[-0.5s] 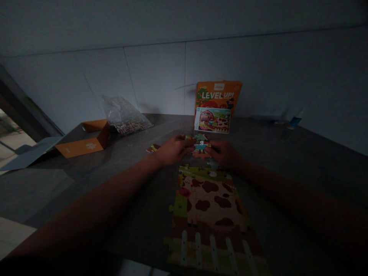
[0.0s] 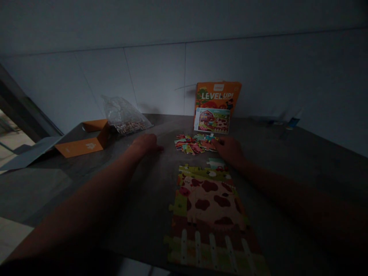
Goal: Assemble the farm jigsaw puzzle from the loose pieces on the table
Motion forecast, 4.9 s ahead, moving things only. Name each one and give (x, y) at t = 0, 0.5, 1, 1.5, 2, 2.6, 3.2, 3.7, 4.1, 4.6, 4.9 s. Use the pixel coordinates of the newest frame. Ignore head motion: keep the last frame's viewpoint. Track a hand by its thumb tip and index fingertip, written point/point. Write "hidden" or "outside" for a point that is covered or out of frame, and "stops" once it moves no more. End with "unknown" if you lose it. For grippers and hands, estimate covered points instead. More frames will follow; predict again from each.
assembled cow puzzle section: (211, 208) (211, 208) (211, 208) (211, 208) (211, 208) (211, 208) (211, 208) (210, 210) (218, 202) stops
brown puzzle piece with yellow-green stripe: (159, 146) (166, 143) (194, 148) (192, 147) (186, 147) (188, 148) (187, 150) (186, 152) (184, 162) (171, 190) (170, 192)
right hand: (212, 140)/(218, 149) (211, 140)/(217, 149) (211, 141)/(216, 146) (211, 141)/(217, 147) (211, 141)/(216, 147) (211, 141)/(217, 147) (210, 142)/(213, 141) (188, 265)/(177, 221) (198, 179)/(204, 181) (192, 161)/(208, 164) (192, 162)/(208, 165)

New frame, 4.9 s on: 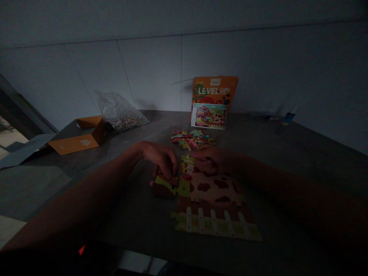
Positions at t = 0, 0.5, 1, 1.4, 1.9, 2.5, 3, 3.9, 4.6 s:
brown puzzle piece with yellow-green stripe: (165, 186) (162, 184) (167, 157) (170, 152) stops
left hand: (170, 181)/(172, 180) (170, 179)/(171, 179) (173, 153)/(175, 152) (174, 146)/(177, 147) (172, 144)/(177, 146) (160, 134)/(161, 136) (190, 142)/(184, 132) (173, 135)/(161, 137) (187, 151)/(186, 139)
right hand: (188, 157)/(203, 160) (197, 144)/(209, 148) (212, 135)/(218, 142) (206, 160)/(206, 163) (209, 162)/(208, 166) (225, 137)/(222, 140) (218, 139)/(216, 142) (217, 142)/(214, 143) (216, 143)/(213, 144)

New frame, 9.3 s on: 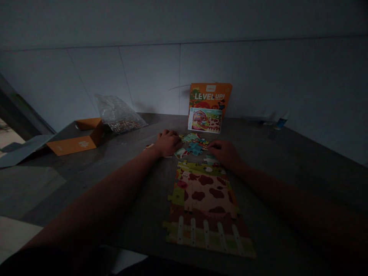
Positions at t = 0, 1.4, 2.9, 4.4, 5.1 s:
assembled cow puzzle section: (206, 200) (206, 200) (206, 200) (209, 201) (217, 202)
left hand: (183, 145)/(181, 142) (178, 144)/(176, 143) (187, 147)/(183, 139) (184, 148)/(190, 143) (185, 148)/(192, 143)
right hand: (208, 148)/(206, 149) (207, 148)/(205, 149) (204, 151)/(200, 147) (203, 161)/(193, 162) (203, 160)/(195, 163)

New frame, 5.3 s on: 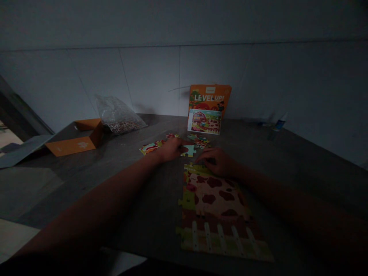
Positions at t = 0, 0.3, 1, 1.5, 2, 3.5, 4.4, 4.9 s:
pale blue sky puzzle piece: (189, 151) (191, 151) (190, 159) stops
left hand: (185, 150)/(194, 146) (183, 149)/(193, 147) (185, 153)/(189, 156) (186, 153)/(186, 156) (186, 154)/(186, 156) (190, 165)/(191, 157) (190, 159)/(190, 158) (174, 138)/(175, 136)
right hand: (203, 160)/(196, 163) (204, 151)/(197, 145) (197, 160)/(191, 160) (201, 154)/(195, 152) (212, 146)/(207, 143) (210, 153)/(208, 155) (200, 143)/(201, 141) (204, 136)/(208, 135)

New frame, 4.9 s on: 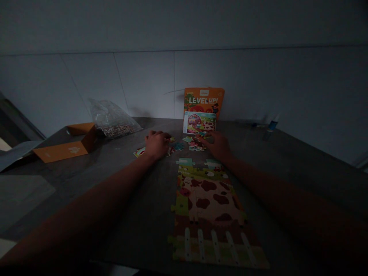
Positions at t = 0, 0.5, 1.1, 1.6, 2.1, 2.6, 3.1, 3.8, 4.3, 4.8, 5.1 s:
teal and orange puzzle piece: hidden hidden (187, 143) (188, 142) (191, 139) (189, 139) (175, 137) hidden hidden hidden hidden
left hand: (169, 141)/(171, 139) (180, 151)/(178, 145) (175, 142)/(178, 140) (178, 140)/(176, 144) (177, 135)/(178, 139) (173, 134)/(174, 137) (172, 138)/(172, 135) (179, 151)/(184, 136) (182, 156)/(189, 140) (179, 154)/(187, 140) (176, 149)/(181, 136)
right hand: (199, 139)/(203, 138) (193, 143)/(196, 142) (189, 151)/(187, 147) (190, 150)/(188, 146) (193, 147)/(190, 143) (193, 146)/(191, 142) (195, 146)/(194, 138) (197, 147)/(196, 141) (193, 147)/(194, 139) (193, 147)/(194, 135) (196, 144)/(197, 132)

